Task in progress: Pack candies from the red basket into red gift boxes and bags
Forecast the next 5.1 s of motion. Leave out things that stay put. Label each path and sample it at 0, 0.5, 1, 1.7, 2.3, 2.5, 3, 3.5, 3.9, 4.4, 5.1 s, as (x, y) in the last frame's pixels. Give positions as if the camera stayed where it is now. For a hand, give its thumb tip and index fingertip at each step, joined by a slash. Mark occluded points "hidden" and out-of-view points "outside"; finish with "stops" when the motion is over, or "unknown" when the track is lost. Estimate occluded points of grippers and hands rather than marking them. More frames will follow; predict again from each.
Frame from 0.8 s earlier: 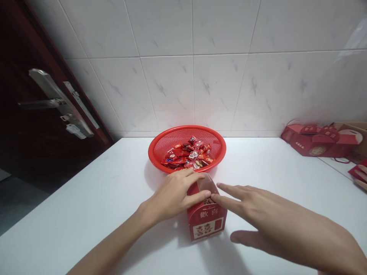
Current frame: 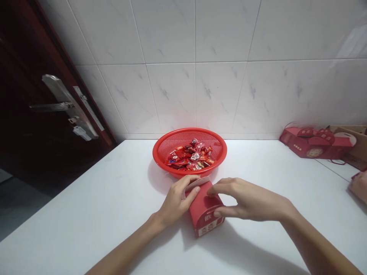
red gift box with printed characters: (205, 208) (208, 206) (210, 201) (209, 200) (209, 196) (209, 196) (211, 194) (239, 183) (228, 189) (211, 206) (203, 221)
left hand: (200, 187)/(202, 181) (208, 217)/(209, 186) (205, 207)/(209, 182) (204, 205)/(211, 187) (213, 212)/(210, 186) (210, 215)/(211, 187) (208, 217)/(211, 182) (193, 197)/(197, 177) (189, 191)/(194, 178) (204, 203)/(207, 185) (205, 207)/(210, 207)
right hand: (215, 214)/(213, 208) (214, 197)/(214, 182) (214, 211)/(210, 178) (216, 197)/(210, 182) (209, 211)/(207, 186) (206, 212)/(206, 185) (207, 209)/(210, 180) (253, 165)/(236, 169) (228, 204)/(221, 180) (213, 228)/(215, 186) (215, 246)/(203, 228)

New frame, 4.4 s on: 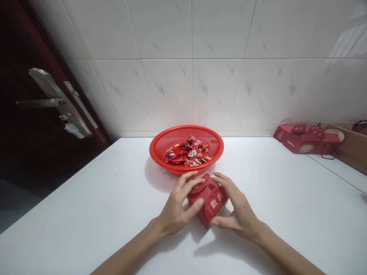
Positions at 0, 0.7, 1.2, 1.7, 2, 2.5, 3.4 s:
red gift box with printed characters: (208, 200) (201, 214) (199, 214) (199, 213) (198, 220) (199, 220) (200, 209)
left hand: (201, 198)/(204, 180) (202, 201)/(207, 201) (202, 205)/(199, 209) (190, 210)/(201, 192) (186, 228)/(206, 192) (186, 228)/(207, 191) (203, 217)/(207, 189)
right hand: (210, 221)/(212, 180) (212, 238)/(200, 221) (211, 255)/(194, 229) (217, 257)/(213, 233) (214, 262)/(220, 256) (214, 263)/(220, 251) (216, 248)/(205, 227)

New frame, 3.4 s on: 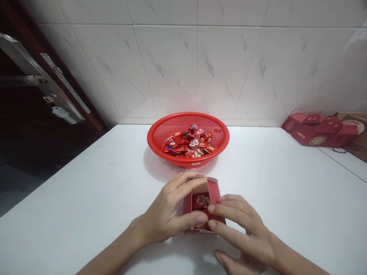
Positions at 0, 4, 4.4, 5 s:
red gift box with printed characters: (204, 206) (335, 161) stops
red paper gift bag with window: hidden hidden (121, 207) (198, 182)
right hand: (221, 248)/(209, 227) (188, 268)/(174, 241) (203, 245)/(192, 207) (217, 192)/(217, 170)

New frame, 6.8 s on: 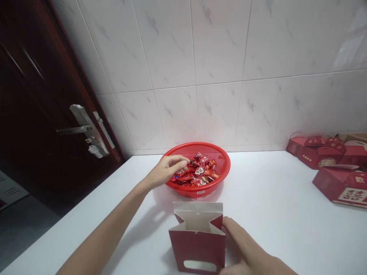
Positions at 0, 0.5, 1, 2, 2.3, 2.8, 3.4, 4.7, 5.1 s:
red paper gift bag with window: (198, 241) (196, 230) (199, 225) stops
red candy with round white label: (200, 171) (200, 163) (200, 156) (198, 155) (199, 156) (197, 155) (199, 154) (202, 169) (202, 176)
left hand: (190, 163)/(192, 165) (202, 174)/(202, 170) (204, 152)/(202, 151) (197, 153)/(197, 156) (198, 156)/(197, 159) (195, 152)/(197, 157) (196, 153)/(197, 157) (183, 185)/(189, 170) (183, 183)/(191, 167)
right hand: outside/(207, 220) (217, 273)/(205, 224) (235, 213)/(224, 199) (199, 154)/(203, 158) (199, 155)/(204, 159) (198, 153)/(200, 157) (198, 156)/(199, 158) (203, 171)/(200, 164) (205, 178)/(199, 171)

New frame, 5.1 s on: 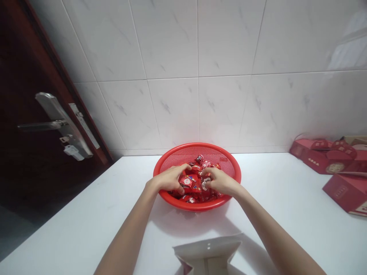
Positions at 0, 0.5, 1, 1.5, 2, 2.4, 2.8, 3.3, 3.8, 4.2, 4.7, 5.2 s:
left hand: (182, 193)/(191, 172) (183, 182)/(188, 172) (186, 176)/(188, 179) (189, 171)/(185, 177) (193, 172)/(189, 177) (193, 179)/(197, 176) (184, 182)/(182, 184) (185, 179)/(189, 181) (179, 166)/(184, 166) (181, 184)/(191, 175) (178, 192)/(187, 170) (176, 193)/(188, 175)
right hand: (209, 186)/(201, 179) (208, 186)/(201, 175) (207, 186)/(200, 173) (207, 187)/(200, 176) (206, 187)/(199, 173) (202, 187)/(199, 185) (200, 192)/(197, 191) (198, 206)/(196, 206) stops

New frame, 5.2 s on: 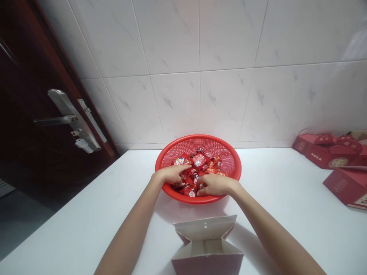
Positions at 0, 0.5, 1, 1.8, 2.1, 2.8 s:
red and white candy packet: (198, 160) (198, 162) (199, 160) (206, 163) (205, 162) (205, 160)
small red wrapped candy: hidden hidden hidden (184, 156) (183, 155) (198, 151)
left hand: (177, 183)/(190, 168) (191, 171)/(194, 168) (202, 166)/(202, 155) (179, 161)/(184, 159) (184, 171)/(184, 169) (200, 159)/(195, 158)
right hand: (198, 196)/(198, 193) (198, 174)/(197, 173) (198, 161)/(204, 163) (200, 161)/(205, 160) (200, 161)/(205, 160) (202, 157)/(205, 154)

